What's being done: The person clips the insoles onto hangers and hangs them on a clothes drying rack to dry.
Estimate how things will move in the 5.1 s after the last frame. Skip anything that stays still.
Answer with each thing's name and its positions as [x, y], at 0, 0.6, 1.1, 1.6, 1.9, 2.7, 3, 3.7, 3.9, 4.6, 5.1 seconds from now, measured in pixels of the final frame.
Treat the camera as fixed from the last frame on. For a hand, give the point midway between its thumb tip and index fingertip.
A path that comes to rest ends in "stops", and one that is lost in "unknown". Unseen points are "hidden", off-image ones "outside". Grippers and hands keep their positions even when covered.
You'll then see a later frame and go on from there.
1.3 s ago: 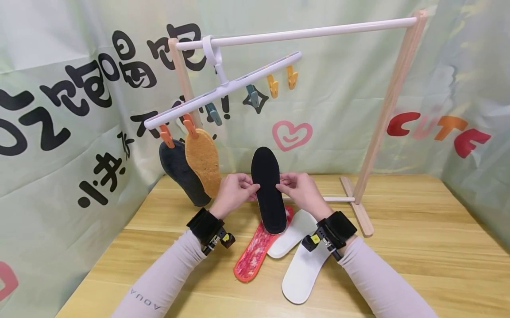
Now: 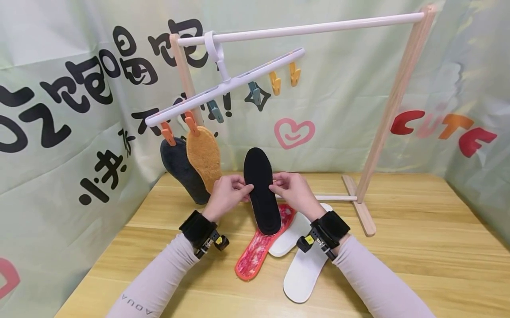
black insole: [261, 191] [256, 192] [252, 191] [249, 188] [247, 186] [242, 180] [241, 179] [239, 178] [239, 177] [236, 174] [235, 173]
left hand: [254, 190] [250, 190] [245, 190] [241, 187] [240, 185] [235, 180] [233, 179] [231, 177] [231, 177] [228, 175] [227, 172]
right hand: [273, 184] [269, 185] [265, 185] [262, 176] [259, 169] [249, 148] [241, 133] [226, 118] [224, 115] [216, 108] [212, 105]

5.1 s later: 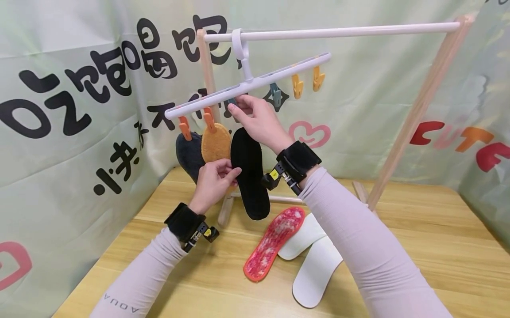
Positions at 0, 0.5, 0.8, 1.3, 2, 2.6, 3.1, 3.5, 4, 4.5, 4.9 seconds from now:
black insole: [249, 173] [249, 171] [250, 170] [250, 171] [250, 168] [250, 166] [250, 165] [250, 164] [248, 162] stops
right hand: [233, 103] [233, 104] [234, 103] [235, 102] [237, 102] [237, 103] [237, 103] [237, 103] [236, 103] [241, 107] [247, 116]

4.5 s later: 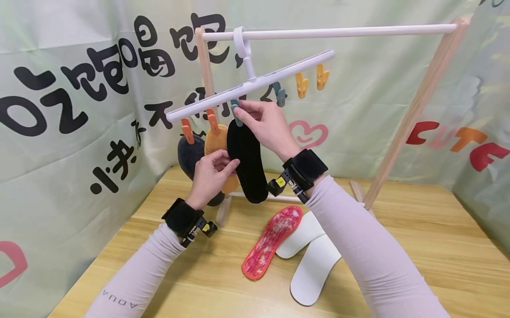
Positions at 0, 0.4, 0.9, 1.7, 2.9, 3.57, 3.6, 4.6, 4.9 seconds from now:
left hand: [240, 162] [241, 164] [242, 168] [246, 173] [264, 190] [269, 200] [269, 201] [270, 214] [269, 217]
right hand: [239, 106] [245, 116] [254, 123] [266, 143] [290, 189] [304, 218] [304, 219] [310, 237] [310, 237]

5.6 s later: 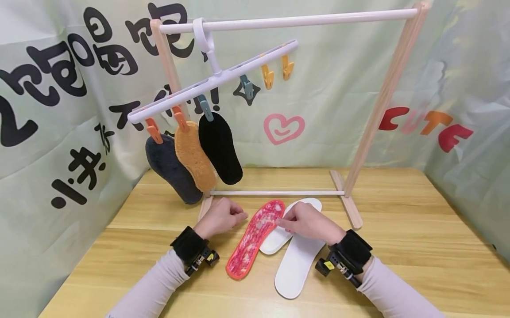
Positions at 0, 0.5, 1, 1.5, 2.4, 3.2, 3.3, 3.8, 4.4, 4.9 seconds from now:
red patterned insole: [254, 238] [255, 239] [254, 239] [254, 239] [254, 238] [255, 233] [256, 233] [257, 230] [258, 227] [260, 224]
right hand: [287, 230] [281, 231] [280, 231] [278, 231] [277, 230] [277, 225] [278, 224] [278, 222] [277, 218] [277, 216]

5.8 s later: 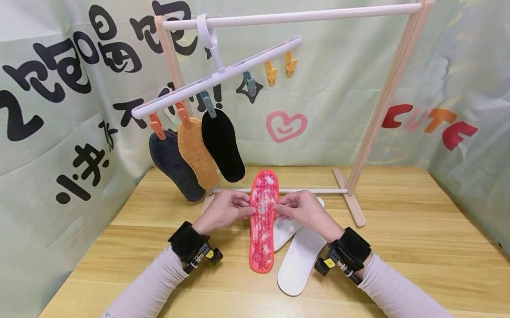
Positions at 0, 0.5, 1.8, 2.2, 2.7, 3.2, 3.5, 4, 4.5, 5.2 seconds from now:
red patterned insole: [264, 220] [264, 219] [261, 206] [261, 201] [261, 195] [260, 189] [258, 187] [257, 179] [255, 174] [252, 168]
left hand: [259, 211] [260, 207] [255, 196] [256, 191] [256, 186] [255, 181] [254, 178] [252, 171] [250, 166] [247, 161]
right hand: [280, 210] [279, 209] [279, 199] [279, 194] [278, 189] [277, 182] [277, 173] [274, 147] [266, 124] [256, 95]

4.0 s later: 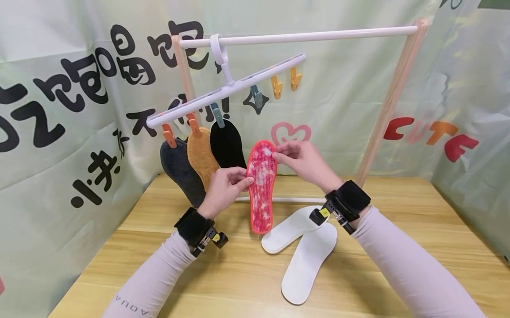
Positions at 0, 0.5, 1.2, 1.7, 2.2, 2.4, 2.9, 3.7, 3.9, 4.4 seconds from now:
red patterned insole: [262, 186] [261, 181] [258, 176] [257, 173] [258, 171] [259, 171] [260, 169] [260, 166] stops
left hand: [257, 179] [256, 173] [253, 168] [252, 166] [253, 165] [254, 164] [255, 164] [254, 160] [255, 159] [255, 156]
right hand: [279, 156] [272, 134] [262, 106] [257, 95] [258, 90] [257, 91] [255, 95] stops

